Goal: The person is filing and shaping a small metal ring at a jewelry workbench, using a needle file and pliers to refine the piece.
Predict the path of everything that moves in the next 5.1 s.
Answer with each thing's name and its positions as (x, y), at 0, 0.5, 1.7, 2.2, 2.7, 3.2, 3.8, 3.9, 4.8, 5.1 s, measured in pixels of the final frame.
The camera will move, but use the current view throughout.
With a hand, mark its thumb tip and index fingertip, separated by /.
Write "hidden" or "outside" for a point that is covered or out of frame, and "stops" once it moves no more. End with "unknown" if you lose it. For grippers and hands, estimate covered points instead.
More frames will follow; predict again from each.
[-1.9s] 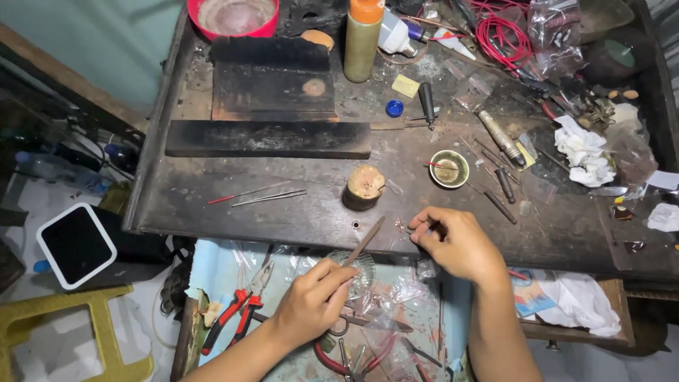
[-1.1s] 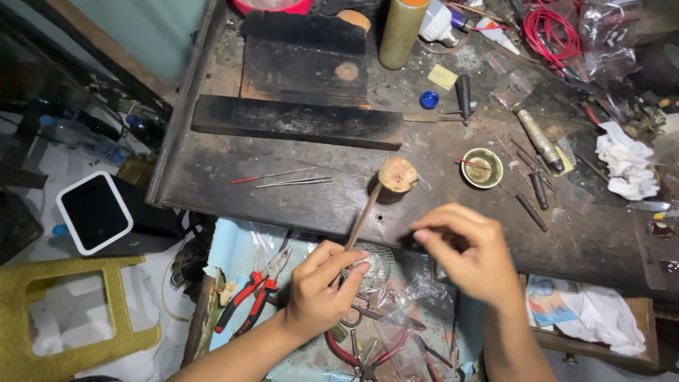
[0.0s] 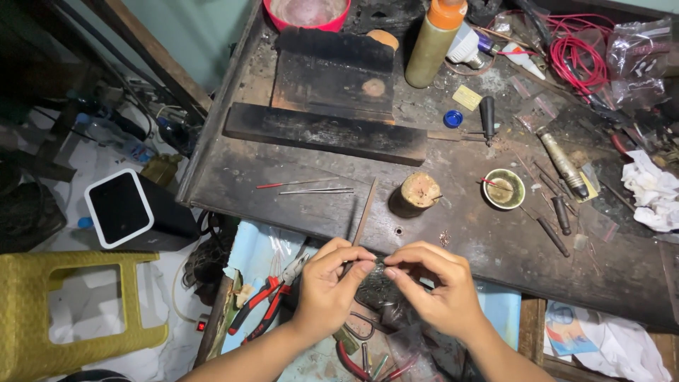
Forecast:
flat metal hand file: (359, 233) (368, 236) (373, 242) (395, 238) (405, 242) (411, 233) (416, 226) (421, 218) (418, 211) (418, 223)
tiny metal ring: (381, 262) (382, 267) (390, 256) (439, 210) (434, 202) stops
left hand: (371, 263)/(375, 259) (376, 266)/(381, 264) (376, 264)/(386, 249) (380, 258)/(393, 238) (391, 261)/(401, 240) (400, 255)/(409, 232) (404, 246)/(414, 224) (411, 235)/(421, 214) (409, 227)/(420, 206) (407, 241)/(418, 219)
right hand: (388, 271)/(388, 266) (385, 270)/(390, 270) (395, 259)/(401, 265) (446, 212)/(448, 220) (444, 204)/(448, 217) stops

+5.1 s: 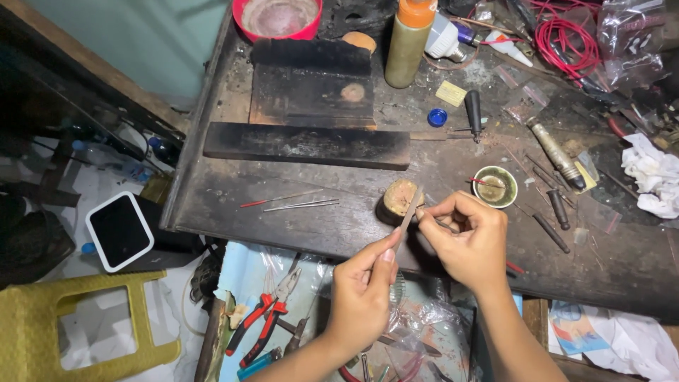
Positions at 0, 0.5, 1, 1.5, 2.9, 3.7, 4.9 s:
flat metal hand file: (401, 233) (409, 216) (420, 205) (432, 219) (419, 212) (410, 214) (399, 236)
tiny metal ring: (417, 210) (418, 210) (432, 248) (444, 263) (437, 245) (430, 231) (417, 210)
left hand: (390, 254)/(401, 229) (400, 230)/(413, 211) (424, 250)/(433, 246) (437, 267)/(446, 262) (430, 252)/(439, 248) (416, 247)/(428, 231) (388, 256)/(398, 232)
right hand: (425, 214)/(431, 224) (428, 214)/(431, 223) (431, 251)/(439, 255) (449, 267)/(448, 266) (438, 254)/(447, 244) (434, 233)/(439, 243) (425, 215)/(433, 225)

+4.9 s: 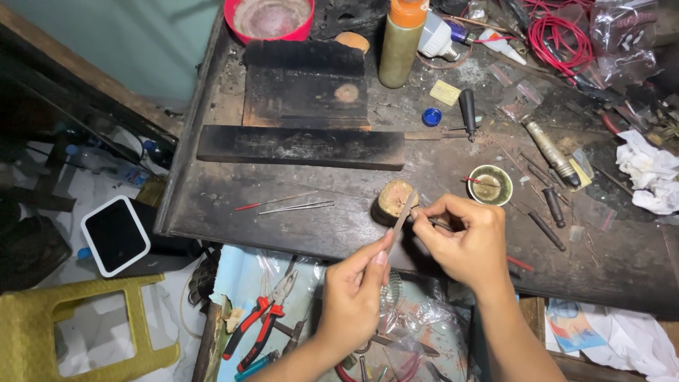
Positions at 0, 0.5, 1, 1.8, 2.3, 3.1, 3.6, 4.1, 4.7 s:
flat metal hand file: (394, 237) (399, 226) (403, 219) (404, 217) (414, 213) (415, 221) (412, 221) stops
tiny metal ring: (412, 210) (412, 212) (411, 212) (412, 211) (430, 256) (432, 263) (431, 260) (432, 256) (430, 254)
left hand: (383, 257)/(394, 233) (391, 243)/(401, 221) (394, 236)/(405, 215) (395, 233)/(406, 212) (422, 262)/(426, 252) (427, 273)/(430, 264) (427, 267)/(427, 258) (428, 267)/(427, 256) (422, 259)/(429, 254)
right hand: (420, 215)/(428, 225) (421, 215)/(427, 225) (422, 216)/(428, 225) (422, 216)/(429, 226) (433, 262)/(437, 259) (436, 273)/(436, 267) (434, 270)/(433, 266) (437, 264)/(431, 262) (432, 263)/(436, 258)

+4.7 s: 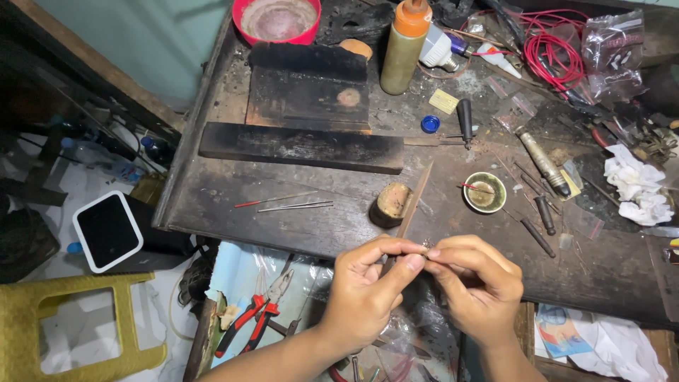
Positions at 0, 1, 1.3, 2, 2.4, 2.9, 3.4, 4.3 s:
flat metal hand file: (408, 218) (386, 228) (389, 241) (389, 245) (393, 239) (397, 233) (396, 234) (411, 204)
tiny metal ring: (426, 254) (423, 222) (411, 212) (409, 213) (411, 213) (411, 213) (411, 213) (426, 238)
left hand: (419, 258)/(425, 253) (386, 248)/(395, 222) (376, 265)/(386, 239) (377, 270)/(386, 245) (382, 260)/(390, 236) (388, 250)/(396, 226) (387, 249)/(396, 227) (420, 244)/(421, 216)
right hand: (427, 262)/(432, 257) (429, 228)/(430, 230) (416, 217)/(418, 219) (418, 217)/(418, 220) (421, 218)/(420, 219) (419, 218)/(421, 221) (420, 219)/(421, 222) (428, 238)/(432, 242)

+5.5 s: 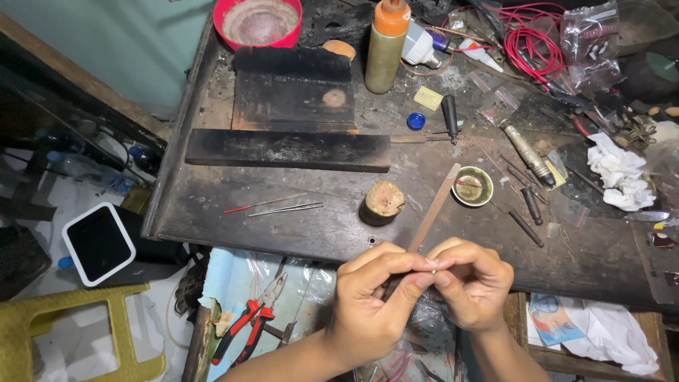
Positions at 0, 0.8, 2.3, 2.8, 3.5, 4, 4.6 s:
flat metal hand file: (430, 218) (425, 214) (420, 206) (425, 211) (428, 204) (429, 209) (438, 233)
left hand: (430, 273)/(434, 266) (427, 267)/(430, 265) (414, 252)/(423, 258) (418, 255)/(426, 256) (417, 256)/(426, 256) (418, 259)/(431, 262) (426, 278)/(436, 276)
right hand: (438, 275)/(434, 269) (431, 273)/(432, 267) (427, 270)/(440, 268) (435, 267)/(447, 264) (424, 273)/(452, 259) (441, 264)/(450, 257) (430, 276)/(437, 275)

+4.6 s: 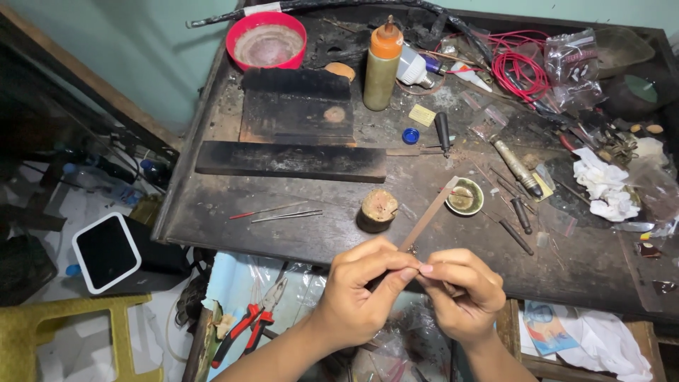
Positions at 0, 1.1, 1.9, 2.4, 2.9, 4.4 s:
flat metal hand file: (420, 225) (308, 239) stops
tiny metal ring: (419, 270) (410, 264) (414, 279) (423, 281) (410, 289) (403, 290)
small pliers with dark red handles: hidden outside outside (380, 305) (372, 301) (360, 305)
left hand: (412, 269)/(421, 268) (314, 252)/(303, 233) outside (393, 317)/(417, 308) (387, 315)/(405, 319) (378, 309)/(399, 319)
right hand: (419, 273)/(425, 271) (415, 263)/(430, 264) (427, 278)/(455, 260) (438, 276)/(462, 257) (421, 279)/(439, 261) (406, 283)/(404, 286)

